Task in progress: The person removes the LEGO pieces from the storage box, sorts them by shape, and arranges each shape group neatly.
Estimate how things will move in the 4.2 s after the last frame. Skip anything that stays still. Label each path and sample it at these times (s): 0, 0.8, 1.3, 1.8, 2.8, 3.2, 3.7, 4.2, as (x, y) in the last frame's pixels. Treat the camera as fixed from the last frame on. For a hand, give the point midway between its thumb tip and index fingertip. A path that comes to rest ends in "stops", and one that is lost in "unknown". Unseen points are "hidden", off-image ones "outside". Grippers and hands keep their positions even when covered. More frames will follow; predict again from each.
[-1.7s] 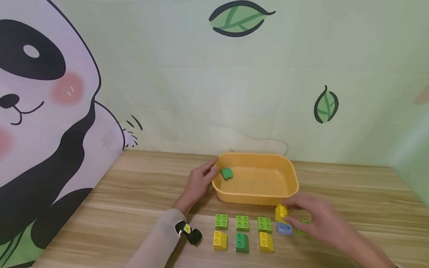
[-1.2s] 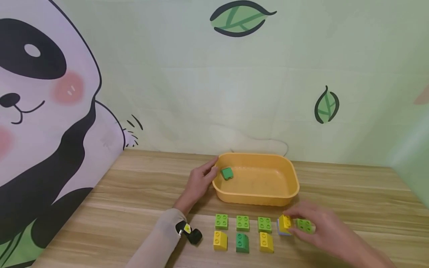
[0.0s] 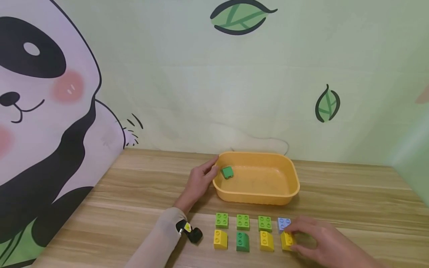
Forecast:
right hand: (277, 234) (277, 236) (276, 236) (276, 225) (254, 185) (246, 176) (239, 171) (232, 169)

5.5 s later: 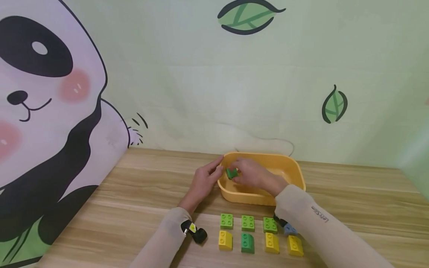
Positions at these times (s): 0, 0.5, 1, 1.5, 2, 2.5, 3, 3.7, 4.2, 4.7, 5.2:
dark green sloped LEGO brick: (232, 173) (233, 175) (233, 177) (237, 177) (244, 174) (254, 173) (259, 177) (272, 184) (280, 191) (292, 202) (302, 214)
right hand: (228, 173) (227, 172) (228, 173) (232, 172) (238, 170) (245, 167) (252, 173) (263, 180) (269, 187) (279, 199) (288, 209)

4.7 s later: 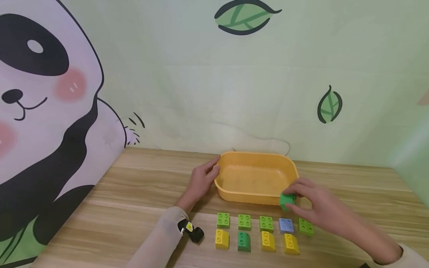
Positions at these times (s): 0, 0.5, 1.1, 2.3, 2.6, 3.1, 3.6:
dark green sloped LEGO brick: (288, 201) (298, 212) (308, 227) (312, 244) stops
right hand: (275, 197) (284, 208) (293, 222) (293, 239) stops

